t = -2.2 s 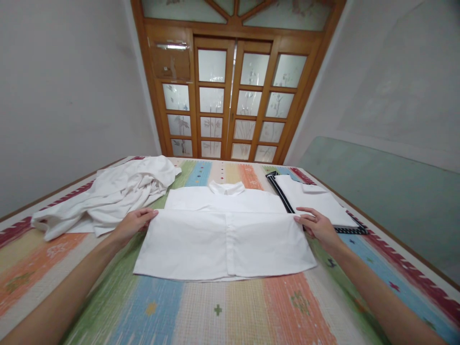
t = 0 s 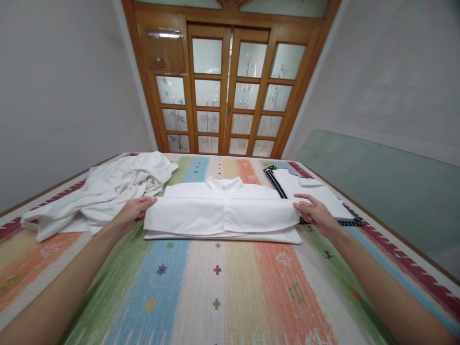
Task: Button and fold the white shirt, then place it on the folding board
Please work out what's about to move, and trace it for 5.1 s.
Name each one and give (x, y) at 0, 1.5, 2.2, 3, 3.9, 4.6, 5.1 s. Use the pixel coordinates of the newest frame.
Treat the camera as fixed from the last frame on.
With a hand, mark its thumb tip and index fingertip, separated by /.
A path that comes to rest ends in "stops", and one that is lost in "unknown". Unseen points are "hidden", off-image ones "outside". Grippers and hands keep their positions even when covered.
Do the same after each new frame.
white collared button-up shirt: (223, 211) (224, 212) (223, 216) (223, 230) stops
left hand: (161, 199)/(157, 204) (143, 244)/(154, 243) (141, 249)/(146, 251) (149, 231)/(149, 218) (152, 198)/(159, 199) (160, 207)/(159, 204) (148, 239)/(146, 234)
right hand: (293, 203)/(294, 198) (301, 246)/(290, 245) (308, 252)/(295, 250) (299, 229)/(295, 219) (293, 201)/(285, 202) (281, 208)/(282, 205) (300, 243)/(299, 236)

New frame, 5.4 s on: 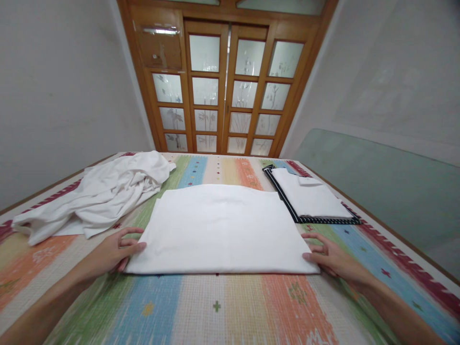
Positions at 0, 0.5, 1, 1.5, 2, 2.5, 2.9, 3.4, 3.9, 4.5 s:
white collared button-up shirt: (222, 228) (222, 231) (221, 237) (222, 236) (222, 235) (222, 235) (221, 219) stops
left hand: (147, 247)/(146, 235) (137, 252)/(138, 233) (133, 265)/(137, 246) (134, 273)/(136, 257) (143, 250)/(140, 241) (147, 246)/(143, 238) (155, 229)/(149, 226) (145, 247)/(145, 237) (141, 243)/(131, 241) (139, 251)/(132, 243)
right hand: (303, 252)/(300, 239) (315, 258)/(310, 238) (316, 272)/(310, 252) (317, 268)/(312, 255) (308, 252)/(307, 244) (302, 247)/(303, 240) (291, 230)/(294, 226) (299, 243)/(297, 234) (303, 244)/(309, 245) (306, 249)/(307, 241)

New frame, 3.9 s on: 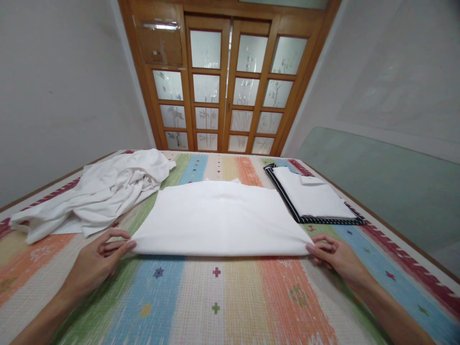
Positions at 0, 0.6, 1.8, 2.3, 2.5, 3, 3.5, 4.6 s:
left hand: (139, 243)/(129, 241) (137, 251)/(131, 243) (142, 242)/(143, 230) (141, 246)/(140, 243) (139, 254)/(139, 245) (136, 259)/(134, 249) (219, 239)/(223, 225) (194, 222)/(194, 211)
right hand: (305, 246)/(311, 246) (308, 250)/(309, 242) (299, 240)/(295, 226) (301, 243)/(300, 230) (305, 253)/(303, 236) (308, 260)/(308, 245) (220, 249)/(218, 223) (242, 232)/(241, 215)

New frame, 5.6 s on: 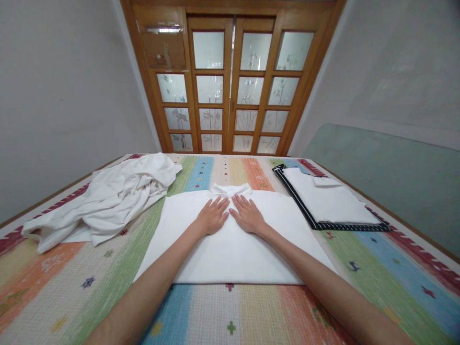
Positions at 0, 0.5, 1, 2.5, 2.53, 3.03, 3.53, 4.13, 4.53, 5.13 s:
white collared button-up shirt: (231, 235) (231, 235) (231, 235) (231, 239) (231, 239) (236, 242) (230, 246) (225, 248) (225, 251) (227, 257)
left hand: (228, 213)/(230, 202) (201, 205)/(195, 195) (189, 205)/(185, 196) (247, 254)/(241, 231) (247, 254)/(241, 231) (243, 261)/(237, 232) (202, 222)/(197, 209) (203, 219)/(196, 202) (199, 223)/(197, 207) (189, 215)/(187, 203)
right hand: (229, 210)/(231, 198) (262, 210)/(266, 199) (269, 210)/(274, 200) (223, 198)/(228, 188) (222, 197)/(228, 188) (232, 200)/(243, 183) (256, 217)/(263, 196) (267, 222)/(266, 197) (263, 230)/(257, 215) (271, 217)/(266, 200)

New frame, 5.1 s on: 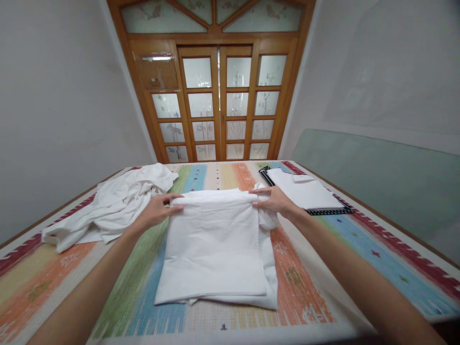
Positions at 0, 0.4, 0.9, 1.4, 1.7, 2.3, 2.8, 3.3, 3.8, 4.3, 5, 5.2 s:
white collared button-up shirt: (218, 240) (223, 242) (223, 240) (223, 235) (225, 238) (223, 235) (220, 235) (229, 235) stops
left hand: (186, 208)/(184, 201) (187, 212)/(183, 205) (178, 209)/(172, 208) unknown
right hand: (252, 205)/(249, 194) (255, 200)/(254, 193) (266, 195)/(264, 193) (272, 165)/(268, 165) (246, 203)/(244, 198) (231, 282)/(219, 246) (265, 230)/(247, 224) (245, 225)/(239, 212) (244, 273)/(233, 241) (250, 294)/(233, 260) (232, 219)/(232, 208) (227, 213)/(225, 202)

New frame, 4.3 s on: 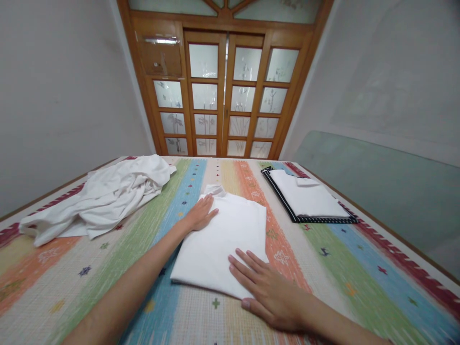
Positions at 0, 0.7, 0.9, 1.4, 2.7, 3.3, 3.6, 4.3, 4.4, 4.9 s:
left hand: (218, 210)/(213, 199) (231, 254)/(230, 228) (242, 269)/(242, 236) (251, 265)/(246, 235) (224, 191)/(216, 192) (222, 189)/(210, 191) (215, 189)/(216, 188) (213, 195)/(214, 194) (213, 195)/(215, 195) (217, 197)/(215, 195)
right hand: (246, 308)/(229, 269) (231, 221)/(230, 208) (225, 213)/(224, 201) (212, 199)/(219, 191) (222, 192)/(223, 188) (223, 195)/(222, 196) (220, 200)/(219, 200) stops

